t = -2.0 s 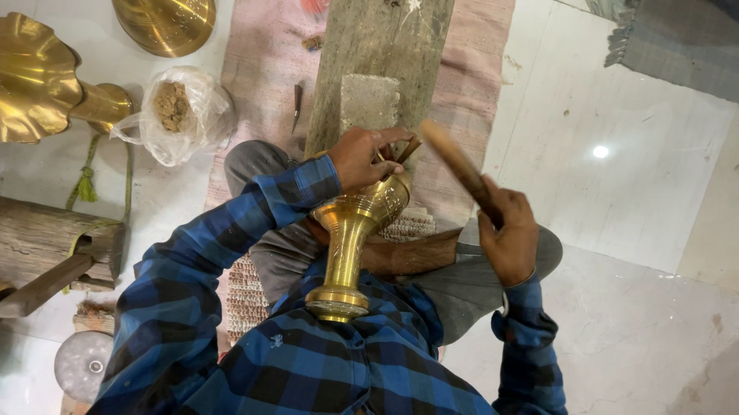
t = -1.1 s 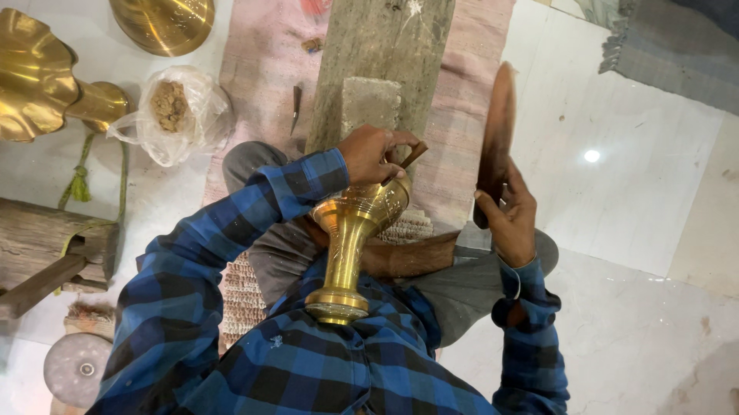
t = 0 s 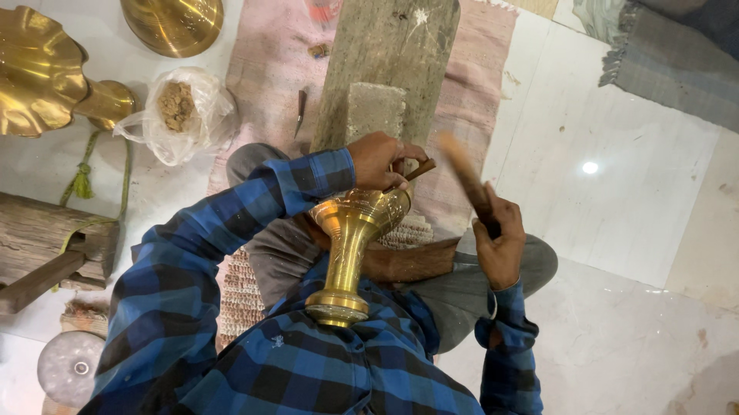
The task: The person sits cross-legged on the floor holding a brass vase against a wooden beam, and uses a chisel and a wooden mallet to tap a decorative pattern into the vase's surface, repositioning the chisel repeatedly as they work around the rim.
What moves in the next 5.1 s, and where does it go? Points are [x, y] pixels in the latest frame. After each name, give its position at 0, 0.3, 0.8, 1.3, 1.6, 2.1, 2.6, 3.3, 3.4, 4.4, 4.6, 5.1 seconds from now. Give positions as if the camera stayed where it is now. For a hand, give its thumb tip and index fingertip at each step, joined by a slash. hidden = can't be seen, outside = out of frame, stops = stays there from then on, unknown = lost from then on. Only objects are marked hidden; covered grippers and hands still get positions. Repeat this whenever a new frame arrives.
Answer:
flat wooden mallet: [469, 182] [497, 187] [505, 202] [507, 210] [495, 210] [481, 223] [489, 231] [497, 254] [459, 234] [448, 230] [472, 247] [454, 244]
small metal chisel: [418, 172] [419, 177] [421, 182] [421, 184] [421, 186] [421, 191] [421, 195] [421, 198] [422, 198] [419, 201] stops
left hand: [404, 187]/[429, 160] [407, 192]/[432, 165] [405, 197]/[434, 173] [405, 198]/[433, 176] [405, 199]/[433, 178] [403, 201]/[437, 182] [402, 201]/[434, 189] [403, 202]/[435, 192] [403, 204]/[431, 193] [397, 207]/[424, 199] [399, 208]/[432, 196] [398, 207]/[429, 201]
right hand: [475, 223]/[489, 185] [474, 222]/[501, 190] [469, 234]/[502, 208] [469, 242]/[502, 220] [454, 242]/[492, 219] [445, 247]/[481, 230] [448, 257]/[485, 239] [454, 266]/[496, 260] [441, 271]/[472, 246] [434, 268]/[461, 242] [438, 264]/[475, 250] [433, 264]/[455, 244]

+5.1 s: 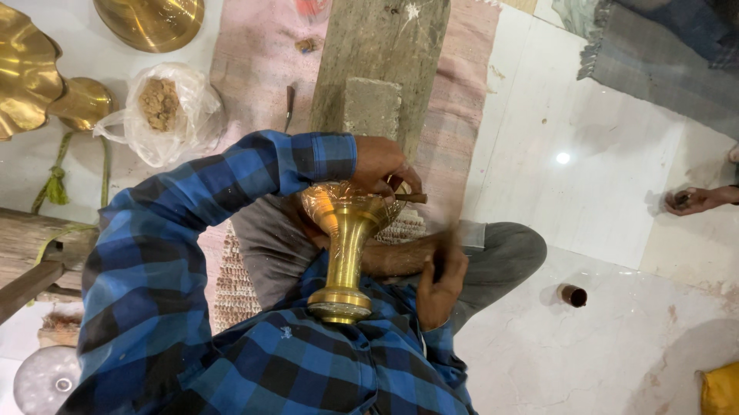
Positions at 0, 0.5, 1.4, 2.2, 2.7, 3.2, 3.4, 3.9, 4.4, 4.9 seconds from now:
flat wooden mallet: [447, 236] [436, 230] [476, 247] [435, 228] [468, 241] [463, 244] [453, 235] [451, 237] [458, 241] [462, 247]
right hand: [427, 257]/[448, 236] [422, 262]/[448, 237] [439, 254]/[484, 249] [426, 259]/[450, 235] [431, 262]/[470, 247] [437, 260]/[472, 243] [433, 260]/[465, 240] [433, 259]/[462, 240] [436, 260]/[466, 241] [438, 262]/[471, 247]

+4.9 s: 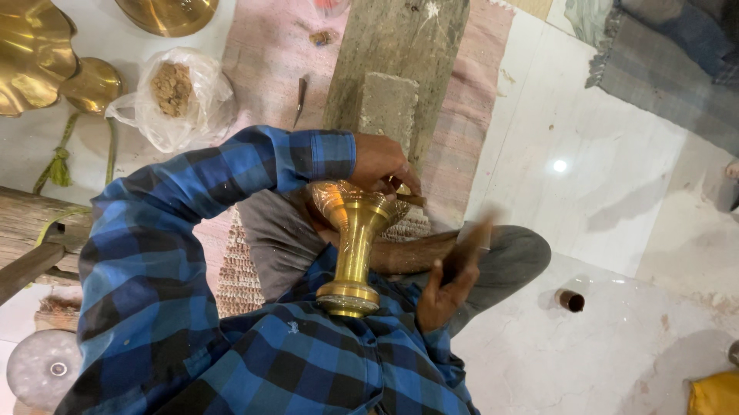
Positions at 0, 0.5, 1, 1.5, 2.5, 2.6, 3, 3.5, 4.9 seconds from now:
flat wooden mallet: [465, 248] [470, 239] [479, 250] [475, 249] [462, 244] [466, 249] [460, 242] [479, 245] [484, 247]
small metal chisel: [410, 199] [404, 198] [404, 199] [403, 199] [398, 200] stops
left hand: [393, 198]/[418, 196] [388, 199]/[417, 196] [389, 200]/[418, 195] [387, 198]/[414, 195] [376, 195]/[412, 196] stops

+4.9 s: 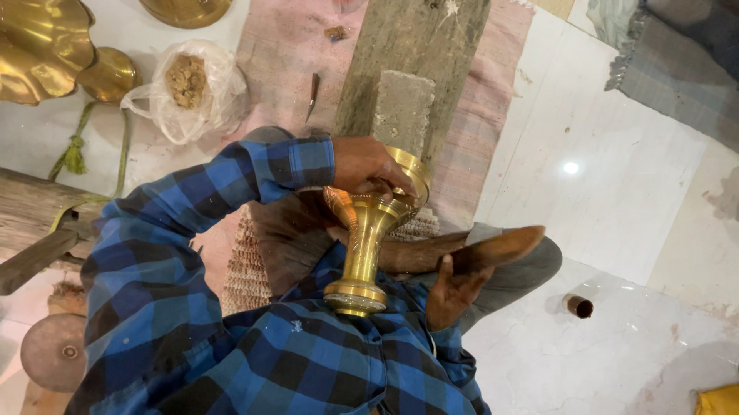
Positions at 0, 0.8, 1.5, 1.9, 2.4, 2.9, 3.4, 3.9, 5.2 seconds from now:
flat wooden mallet: [493, 250] [448, 235] [474, 235] [434, 207] [425, 215] [425, 236] [461, 250] [459, 253] [498, 265]
small metal chisel: [403, 197] [400, 195] [388, 190] [376, 182] [383, 169] [423, 210] stops
left hand: [388, 198]/[420, 194] [383, 196]/[413, 193] [373, 190]/[397, 183] [370, 184]/[387, 175] [390, 185]/[400, 156] [408, 216]/[432, 214] [406, 220]/[433, 216] [402, 217]/[428, 213] [408, 218]/[429, 209]
right hand: [454, 260]/[495, 251] [442, 258]/[450, 240] [456, 250]/[476, 234] [454, 256]/[463, 223] [423, 254]/[443, 224] [420, 265]/[439, 233] [430, 267]/[472, 251] [438, 261]/[473, 246] [456, 261]/[483, 255]

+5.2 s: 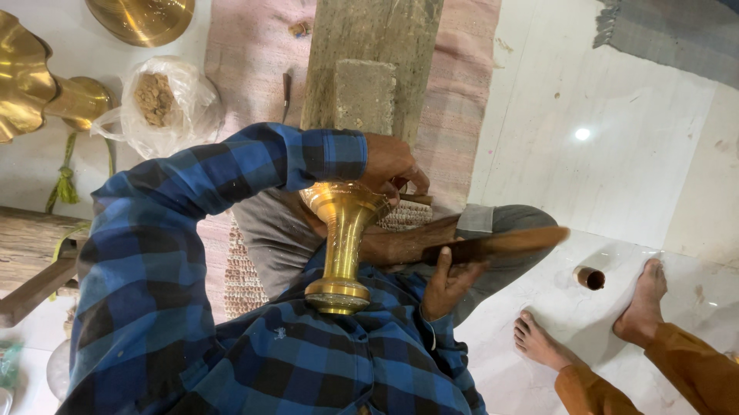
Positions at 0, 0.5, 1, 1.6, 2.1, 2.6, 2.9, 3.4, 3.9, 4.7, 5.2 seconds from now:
flat wooden mallet: [497, 244] [481, 237] [486, 237] [457, 225] [448, 218] [449, 217] [465, 217] [469, 215] [479, 215] [482, 215] [491, 222]
left hand: [398, 207]/[419, 196] [397, 204]/[424, 195] [396, 204]/[415, 194] [397, 198]/[422, 194] [396, 200]/[418, 192] [395, 195]/[426, 185] [398, 199]/[427, 185] [397, 201]/[423, 184] [396, 195]/[425, 181] [395, 196]/[420, 181] [394, 195]/[420, 177]
right hand: [453, 245]/[481, 236] [445, 246]/[482, 238] [449, 245]/[481, 233] [439, 246]/[458, 225] [444, 250]/[468, 225] [448, 247]/[468, 221] [450, 246]/[479, 221] [453, 241]/[481, 217] [458, 240]/[490, 217] [454, 240]/[484, 215] [456, 239]/[490, 221]

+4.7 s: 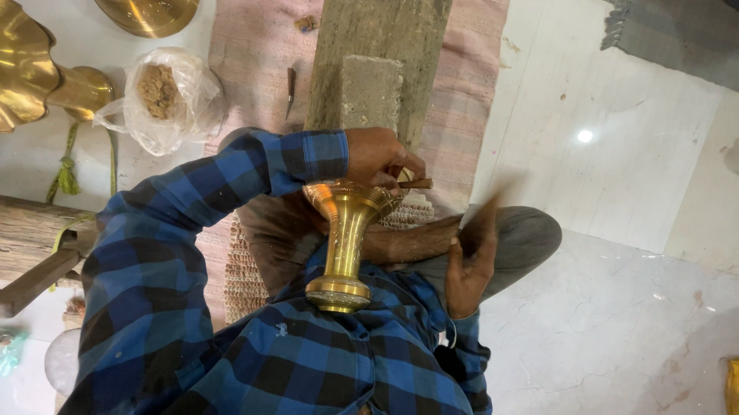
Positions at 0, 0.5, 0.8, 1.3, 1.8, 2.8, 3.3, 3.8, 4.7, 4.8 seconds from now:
flat wooden mallet: [485, 216] [494, 222] [439, 210] [434, 201] [517, 186] [451, 175] [452, 167] [448, 164] [489, 145] [505, 132]
small metal chisel: [413, 184] [413, 185] [413, 163] [409, 171] [407, 170] [405, 166] [404, 162] [401, 162] [396, 160] [395, 156]
left hand: [398, 195]/[423, 180] [397, 193]/[424, 176] [396, 173]/[426, 148] [395, 184]/[422, 161] [396, 185]/[423, 162] [389, 177]/[413, 151] [387, 173]/[415, 149] [389, 173]/[414, 144] [388, 177]/[398, 149] [389, 175]/[398, 143]
right hand: [455, 239]/[487, 215] [457, 239]/[492, 222] [432, 245]/[452, 214] [451, 240]/[456, 203] [477, 222]/[511, 191] [474, 211]/[478, 173] [478, 207]/[478, 166] [481, 201]/[479, 164] [483, 188]/[504, 149] [486, 185]/[516, 143]

